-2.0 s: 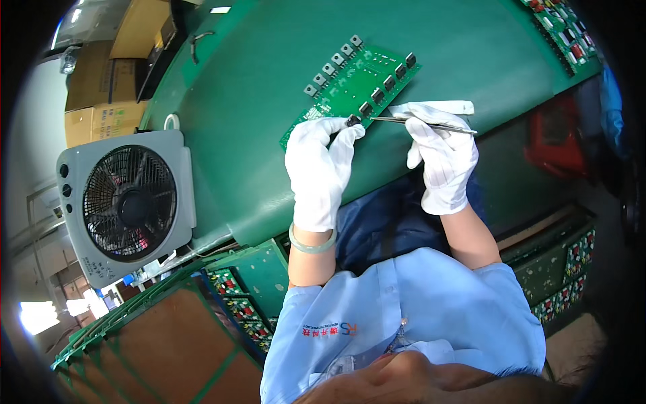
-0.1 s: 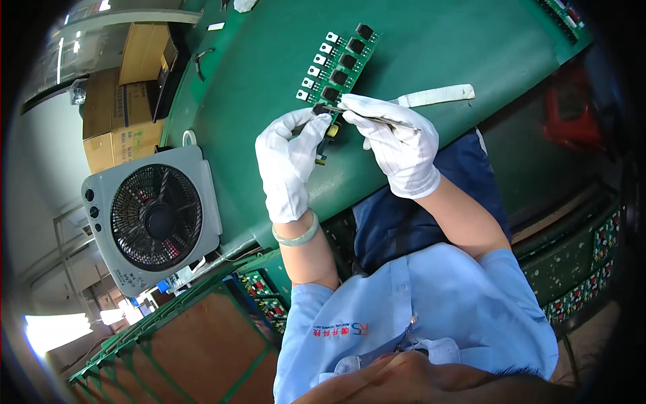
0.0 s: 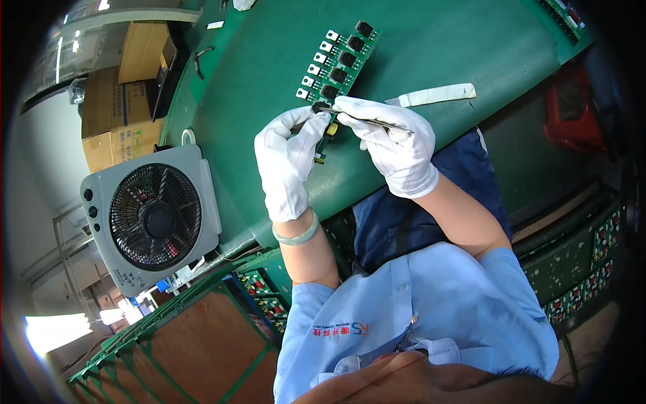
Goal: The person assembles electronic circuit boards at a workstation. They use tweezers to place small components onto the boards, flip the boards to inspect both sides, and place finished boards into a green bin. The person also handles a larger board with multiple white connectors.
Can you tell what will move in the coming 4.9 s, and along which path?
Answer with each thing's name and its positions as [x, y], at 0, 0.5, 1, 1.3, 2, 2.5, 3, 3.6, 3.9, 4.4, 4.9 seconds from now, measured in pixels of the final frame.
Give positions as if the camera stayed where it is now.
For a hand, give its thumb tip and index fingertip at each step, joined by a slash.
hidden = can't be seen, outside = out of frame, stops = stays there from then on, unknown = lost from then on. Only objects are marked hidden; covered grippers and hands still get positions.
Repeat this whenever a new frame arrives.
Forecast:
green circuit board: [329, 89] [327, 88] [329, 88] [329, 88] [342, 102] [338, 96] [334, 90] [335, 91] [336, 91] [344, 103] [344, 103]
metal tweezers: [367, 119] [361, 119] [357, 126] [357, 134] [414, 94] [417, 111] [385, 113] [386, 117] [387, 117] [501, 114] [582, 191]
left hand: [321, 117]/[314, 116] [317, 117]/[311, 115] [317, 119]/[310, 116] [320, 118]/[313, 113] [323, 111]/[319, 105] [365, 119]/[358, 108] [341, 122]/[332, 113] [341, 123]/[334, 113] [345, 123]/[335, 113] [361, 122]/[342, 95] [556, 175]/[569, 168]
right hand: [352, 121]/[344, 106] [345, 118]/[337, 103] [342, 121]/[333, 110] [344, 128]/[330, 116] [392, 94]/[392, 75] [403, 115]/[399, 94] [371, 115]/[365, 97] [371, 119]/[365, 102] [372, 120]/[367, 106] [497, 109]/[491, 95] [580, 185]/[578, 174]

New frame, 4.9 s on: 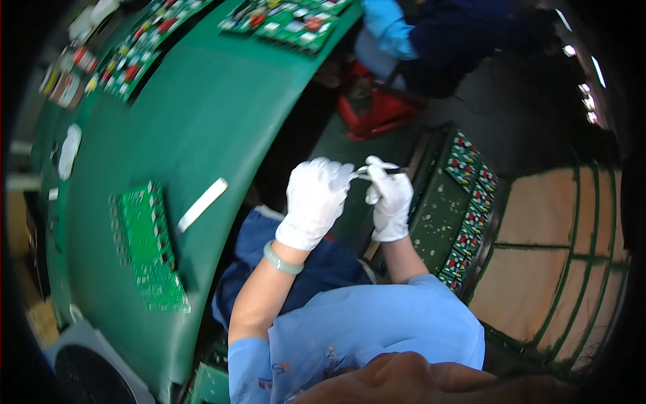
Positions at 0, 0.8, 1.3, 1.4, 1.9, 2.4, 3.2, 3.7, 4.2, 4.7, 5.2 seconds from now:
green circuit board: [148, 247] [148, 247] [148, 247] [148, 247] [156, 254] [133, 252] [134, 259] [139, 263] [106, 263] [103, 257] [145, 263]
metal tweezers: [378, 172] [400, 163] [242, 183] [198, 173] [133, 143] stops
blade wrapped in white tape: [202, 205] [202, 205] [202, 205] [202, 205] [202, 205] [214, 192] [201, 256] [200, 259] [175, 285] [172, 243] [176, 187]
left hand: [341, 184]/[350, 169] [350, 193]/[347, 185] [257, 315]/[249, 293] [216, 343]/[213, 327] [166, 293]/[155, 280] [135, 281]/[111, 268] [143, 287]/[125, 277] [150, 293]/[133, 289] [108, 305]/[95, 291] [114, 314]/[105, 302] [132, 314]/[117, 303]
right hand: [375, 169]/[370, 161] [397, 162]/[396, 147] [223, 175]/[218, 171] [179, 171]/[178, 173] [183, 146]/[176, 129] [233, 191]/[218, 176] [215, 245]/[189, 244] [213, 247]/[201, 250] [174, 300]/[165, 294] [229, 159]/[222, 141] [174, 181]/[164, 162]

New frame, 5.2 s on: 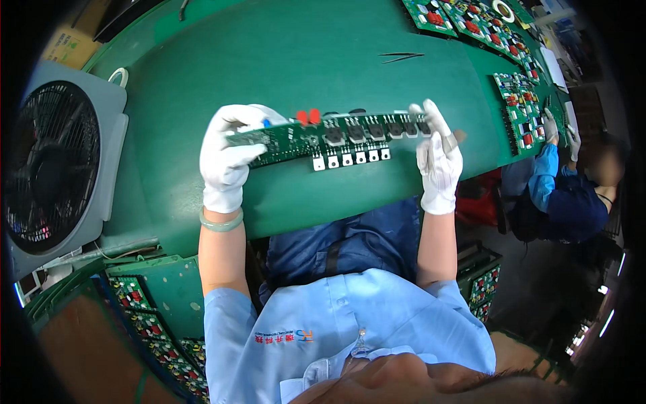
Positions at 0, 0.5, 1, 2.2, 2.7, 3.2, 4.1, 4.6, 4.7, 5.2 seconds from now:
green circuit board: [333, 135] [343, 139] [341, 147] [321, 116] [321, 133] [317, 140] [312, 136] [308, 135] [309, 133] [310, 130]
blade wrapped in white tape: [450, 141] [444, 132] [445, 134] [424, 90] [430, 98] [432, 107] [429, 109] [430, 106] [428, 103] [424, 100]
left hand: [260, 153]/[259, 125] [276, 150]/[294, 125] [277, 157]/[294, 128] [220, 108]/[258, 106] [204, 125]/[245, 110] [215, 144]/[242, 111] [210, 135]/[237, 96] [215, 127]/[242, 102] [209, 132]/[232, 113] [211, 141]/[241, 110]
right hand: [440, 132]/[430, 107] [443, 131]/[411, 119] [426, 136]/[412, 124] [405, 102]/[400, 101] [412, 126]/[406, 110] [415, 133]/[400, 120] [406, 131]/[390, 112] [400, 122]/[393, 107] [399, 115]/[392, 104] [397, 108]/[390, 99]

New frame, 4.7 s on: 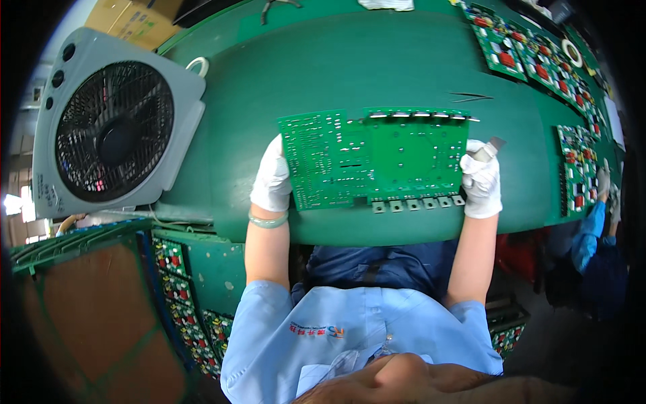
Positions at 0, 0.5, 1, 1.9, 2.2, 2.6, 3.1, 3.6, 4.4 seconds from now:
green circuit board: [373, 160] [375, 156] [371, 154] [375, 158] [380, 157] [379, 156] [388, 144] stops
blade wrapped in white tape: [487, 151] [485, 147] [482, 147] [482, 145] [483, 143] [481, 141] [488, 149] [485, 128] [487, 139]
left hand: [282, 142]/[306, 128] [282, 153]/[314, 126] [286, 142]/[310, 126] [300, 167]/[315, 127] [309, 169]/[322, 128] [304, 163]/[322, 129] [322, 162]/[334, 129] [306, 129]/[309, 117] [312, 150]/[316, 130]
right hand: [460, 158]/[455, 145] [459, 150]/[455, 139] [455, 148]/[450, 136] [455, 144]/[450, 136] [456, 140]/[450, 133] [456, 139]/[450, 132] [462, 146]/[454, 130] [467, 125]/[465, 109] [466, 138]/[463, 114]

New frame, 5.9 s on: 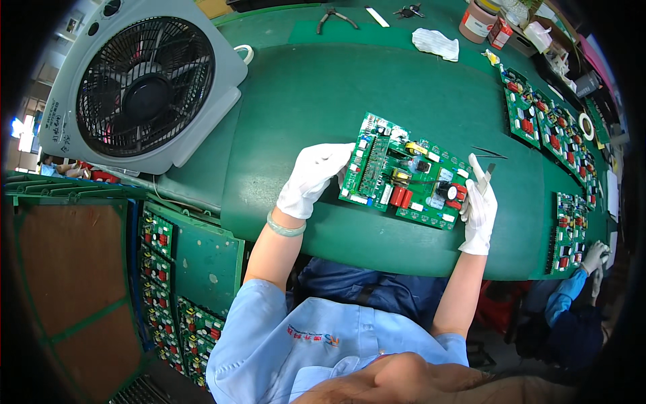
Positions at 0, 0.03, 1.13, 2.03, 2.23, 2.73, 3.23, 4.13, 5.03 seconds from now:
green circuit board: [406, 174] [406, 174] [368, 172] [252, 140] [247, 136] [247, 150] [247, 150] [279, 166] [273, 159]
blade wrapped in white tape: [485, 180] [484, 180] [425, 211] [449, 177] [446, 169] hidden hidden hidden [416, 160]
green circuit board: [563, 232] [563, 232] [563, 232] [563, 232] [563, 232] [563, 232] [553, 223] [352, 178] [350, 174]
left hand: [344, 152]/[356, 147] [345, 152]/[356, 146] [292, 116]/[285, 102] [258, 184]/[246, 154] [256, 180]/[241, 151] [289, 191]/[286, 171] [332, 207]/[333, 188] [268, 150]/[277, 143] [353, 162]/[316, 135]
right hand: [470, 179]/[472, 161] [470, 179]/[472, 162] [423, 216]/[422, 216] [444, 180]/[440, 169] [439, 179]/[437, 169] [555, 236]/[558, 227] [564, 223]/[565, 227] [347, 170]/[334, 160] [397, 164]/[387, 152]

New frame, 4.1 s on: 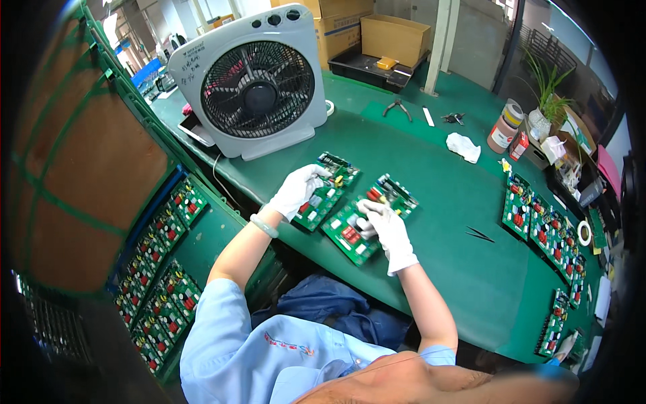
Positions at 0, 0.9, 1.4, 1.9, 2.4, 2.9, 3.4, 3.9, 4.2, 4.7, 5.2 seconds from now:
green circuit board: [323, 192] [323, 183] [309, 195] [197, 240] [200, 261] stops
blade wrapped in white tape: hidden [420, 224] [438, 220] [436, 223] [442, 223] [447, 223] [449, 223] [449, 226] [451, 226] [455, 226] [463, 227]
green circuit board: [370, 219] [370, 216] [350, 232] [231, 251] [223, 237] [225, 234] [225, 234] [225, 234] [226, 234] [226, 237] [204, 231]
left hand: [320, 178]/[329, 176] [376, 207]/[357, 181] [344, 210]/[335, 208] [211, 231]/[215, 235] [205, 229]/[206, 236] [190, 238]/[197, 239] [210, 259]/[191, 253] [208, 261]/[194, 256] [249, 254]/[231, 229] [251, 255]/[234, 231] [152, 181]/[143, 171]
right hand: [369, 211]/[363, 203] [405, 222]/[401, 214] [422, 216]/[420, 209] [420, 219]/[418, 212] [426, 220]/[423, 214] [430, 220]/[427, 214] [431, 221]/[428, 214] [432, 221]/[430, 215] [433, 222]/[432, 217] [436, 224]/[436, 217] [443, 225]/[446, 218]

